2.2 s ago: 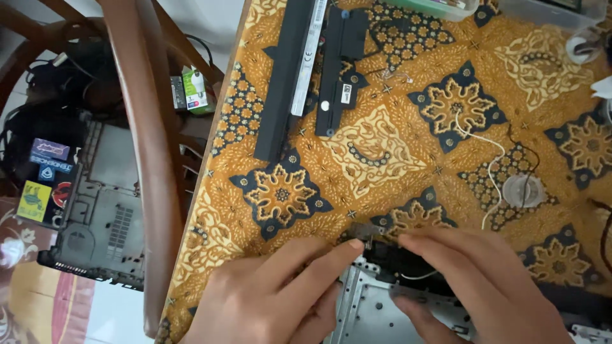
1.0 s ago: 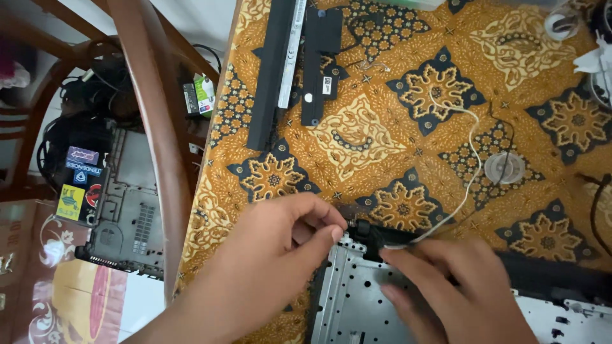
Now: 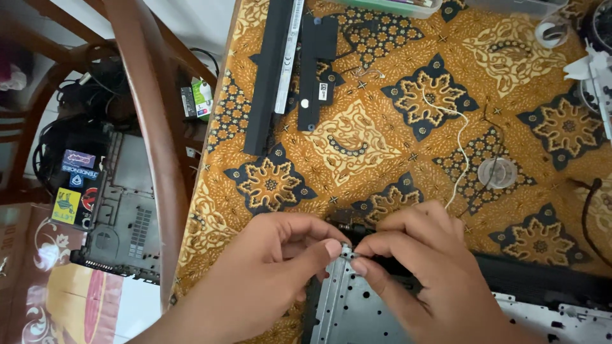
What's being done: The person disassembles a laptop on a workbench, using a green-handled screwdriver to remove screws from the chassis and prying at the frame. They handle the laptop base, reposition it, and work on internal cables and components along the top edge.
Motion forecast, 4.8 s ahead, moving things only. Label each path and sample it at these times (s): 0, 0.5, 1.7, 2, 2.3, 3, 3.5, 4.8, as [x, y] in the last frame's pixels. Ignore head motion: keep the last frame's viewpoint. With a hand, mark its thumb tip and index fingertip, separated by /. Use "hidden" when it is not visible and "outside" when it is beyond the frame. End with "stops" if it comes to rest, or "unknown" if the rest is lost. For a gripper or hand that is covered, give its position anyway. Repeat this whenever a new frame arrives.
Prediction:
left hand: [340, 245]/[353, 253] [342, 245]/[352, 257] [322, 255]/[327, 247] [325, 253]/[326, 245] [326, 253]/[328, 241] [311, 244]/[334, 229] [310, 247]/[338, 231] [331, 248]/[332, 237]
right hand: [359, 265]/[357, 254] [358, 265]/[358, 255] [372, 279]/[353, 249] [366, 272]/[348, 253] [368, 286]/[348, 251] [367, 261]/[352, 253] [362, 262]/[357, 257] [341, 253]/[363, 234]

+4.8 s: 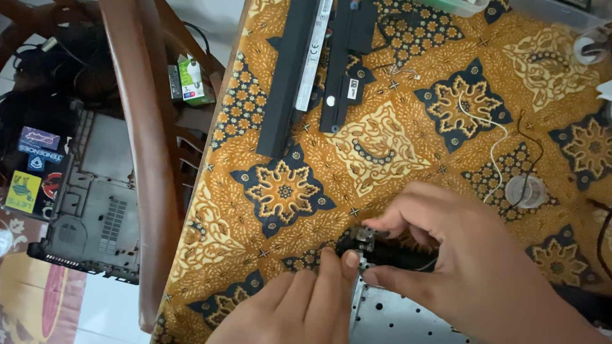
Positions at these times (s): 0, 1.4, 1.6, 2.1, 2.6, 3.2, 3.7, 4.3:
metal laptop hinge bracket: [364, 238] [358, 253] [357, 255] [363, 259] stops
left hand: [350, 266]/[352, 253] [343, 266]/[347, 241] [343, 269]/[361, 234] [339, 297]/[340, 243] [347, 268]/[353, 239] [362, 277]/[360, 257] [364, 267]/[359, 251] [362, 266]/[361, 247]
right hand: [359, 270]/[379, 247] [369, 311]/[363, 264] [380, 323]/[373, 267] [398, 312]/[418, 287] [411, 328]/[435, 294] [411, 317]/[431, 275] [418, 299]/[430, 268] [424, 286]/[427, 266]

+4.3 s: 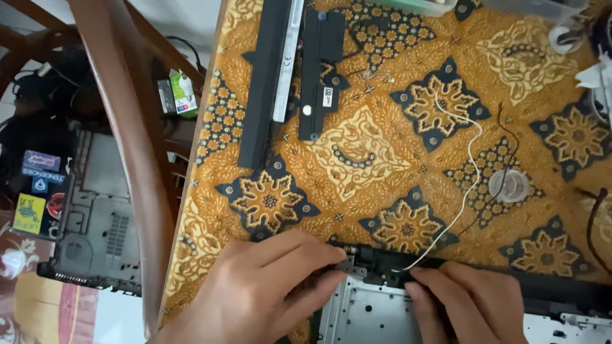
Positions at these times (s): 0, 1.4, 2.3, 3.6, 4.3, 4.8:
left hand: [342, 274]/[341, 256] [330, 266]/[335, 245] [333, 268]/[325, 264] [359, 273]/[318, 263] [356, 270]/[325, 275] [359, 286]/[334, 252]
right hand: [414, 288]/[416, 267] [414, 284]/[417, 267] [414, 284]/[417, 268] [414, 283]/[409, 271] [417, 284]/[415, 272] [475, 311]/[488, 281]

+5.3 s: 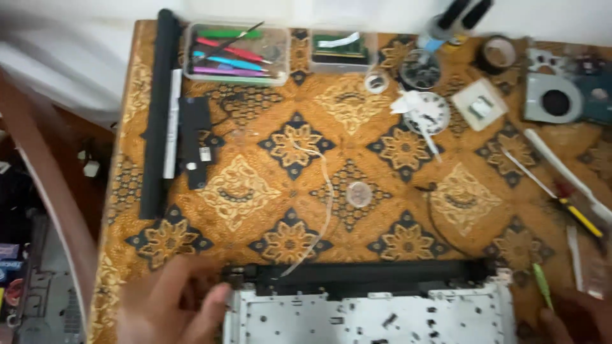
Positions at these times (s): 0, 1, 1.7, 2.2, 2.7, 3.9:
green-handled screwdriver: [542, 285] [429, 204] [421, 203] [432, 194] hidden [494, 243]
left hand: [227, 286]/[218, 263] [227, 202]/[226, 224] [230, 194]/[231, 210] [150, 201]/[190, 196] [119, 202]/[161, 195] [113, 242]/[119, 225]
right hand: [549, 304]/[562, 289] [412, 209]/[408, 180] [400, 188]/[398, 191] [416, 184]/[418, 181] [522, 222]/[514, 219] [473, 224]/[465, 214]

